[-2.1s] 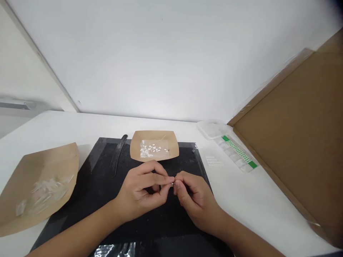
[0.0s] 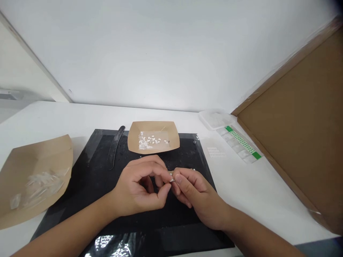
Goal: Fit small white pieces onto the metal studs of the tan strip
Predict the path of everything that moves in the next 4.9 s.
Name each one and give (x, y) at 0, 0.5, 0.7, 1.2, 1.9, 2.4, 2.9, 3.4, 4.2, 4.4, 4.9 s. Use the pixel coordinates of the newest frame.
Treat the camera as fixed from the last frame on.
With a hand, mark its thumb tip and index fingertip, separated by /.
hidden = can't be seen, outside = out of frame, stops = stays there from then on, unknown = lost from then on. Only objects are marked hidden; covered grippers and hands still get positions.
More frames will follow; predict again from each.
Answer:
small metal stud with white tip: (172, 180) (174, 180) (173, 179) (173, 180) (173, 181) (173, 178) (169, 181) (170, 179) (171, 170) (171, 170) (169, 173)
left hand: (167, 185)/(171, 183) (169, 182)/(172, 181) (169, 179)/(172, 181) (169, 179)/(172, 180) (169, 181)/(173, 179) (168, 183)/(171, 178) (164, 183)/(167, 181) (166, 182)/(172, 177) (167, 175)/(171, 170) (166, 174)/(171, 171) (165, 177)/(167, 174)
right hand: (174, 172)/(179, 195) (176, 173)/(181, 196) (176, 171)/(182, 196) (176, 172)/(179, 195) (178, 181)/(173, 183) (177, 177)/(174, 178) (172, 186)/(169, 180) (174, 181)/(170, 185) (177, 172)/(172, 173) (176, 173)/(171, 172) (175, 175)/(171, 175)

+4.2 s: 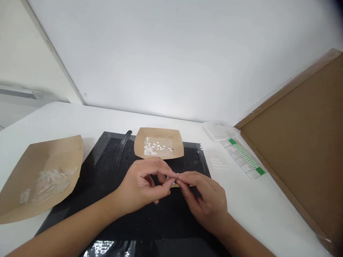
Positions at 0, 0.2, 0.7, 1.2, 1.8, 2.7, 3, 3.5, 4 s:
small metal stud with white tip: (176, 178) (176, 179) (174, 181) (175, 180) (176, 188) (175, 192) (175, 193) (179, 193) (177, 190)
left hand: (172, 183)/(176, 178) (171, 182)/(176, 179) (170, 184)/(172, 182) (174, 187)/(176, 180) (171, 191)/(177, 188) (172, 187)/(173, 191) (170, 187)/(177, 188) (171, 191)/(182, 189) (170, 190)/(179, 190)
right hand: (182, 181)/(178, 181) (181, 182)/(177, 181) (180, 184)/(176, 183) (179, 183)/(175, 183) (178, 187)/(175, 188) (178, 193)/(174, 191) (178, 190)/(174, 192) (177, 189)/(177, 194) (175, 190)/(178, 195)

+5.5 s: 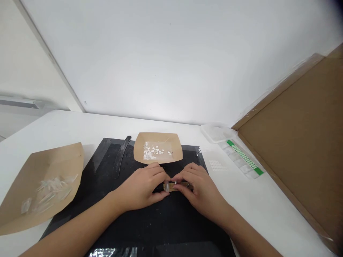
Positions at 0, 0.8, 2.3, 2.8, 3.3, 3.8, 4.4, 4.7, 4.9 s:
right hand: (175, 185)/(173, 183) (177, 187)/(174, 185) (184, 188)/(183, 183) (184, 185)/(184, 186) (187, 185)/(185, 188) (186, 187)/(184, 188) stops

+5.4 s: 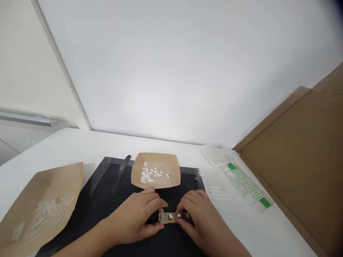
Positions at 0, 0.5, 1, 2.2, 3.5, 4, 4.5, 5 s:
small metal stud with white tip: (179, 216) (179, 219) (181, 217) (171, 235) (173, 233) (172, 226) (170, 220) (171, 227)
left hand: (161, 224)/(167, 209) (157, 227)/(163, 202) (158, 226)/(164, 204) (160, 233)/(172, 233) (165, 227)/(168, 229) (163, 224)/(169, 224) (166, 222)/(173, 215) (168, 226)/(172, 225)
right hand: (180, 218)/(178, 217) (178, 219)/(181, 216) (183, 214)/(182, 215) (168, 238)/(172, 241) (168, 244)/(172, 242) (170, 230)/(173, 243) (176, 221)/(177, 247) (176, 217)/(182, 252)

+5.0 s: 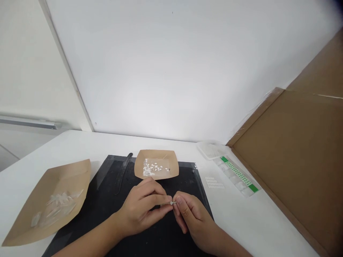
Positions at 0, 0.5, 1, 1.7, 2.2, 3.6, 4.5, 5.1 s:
left hand: (169, 203)/(173, 200) (170, 204)/(175, 202) (170, 203)/(180, 202) (171, 203)/(179, 204) (171, 201)/(177, 207) (170, 205)/(177, 207) (169, 207)/(173, 209) (167, 206)/(173, 208)
right hand: (176, 195)/(181, 223) (175, 199)/(180, 223) (177, 204)/(182, 215) (173, 203)/(184, 220) (173, 201)/(181, 220) (177, 197)/(185, 218) (173, 199)/(183, 218) (173, 198)/(181, 222)

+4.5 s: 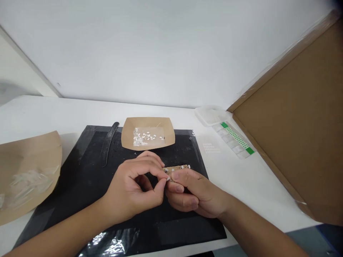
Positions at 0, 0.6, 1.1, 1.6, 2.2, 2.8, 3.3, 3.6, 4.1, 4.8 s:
small metal stud with white tip: (169, 178) (168, 177) (167, 179) (171, 180) (170, 176) (168, 167) (169, 171) (169, 175) (166, 167) (166, 166)
left hand: (164, 179)/(170, 181) (162, 177)/(169, 180) (163, 179)/(165, 183) (168, 183)/(169, 179) (169, 182)/(170, 174) (166, 174)/(169, 165) (163, 173)/(168, 167) (162, 178)/(166, 173) (161, 174)/(170, 165) (163, 171)/(167, 167)
right hand: (169, 171)/(182, 190) (169, 170)/(179, 192) (169, 171)/(178, 191) (171, 172)/(179, 194) (172, 172)/(173, 187) (172, 168)/(167, 170) (166, 172)/(166, 172) (167, 180)/(165, 178) (171, 169)/(165, 168) (172, 168)/(167, 168)

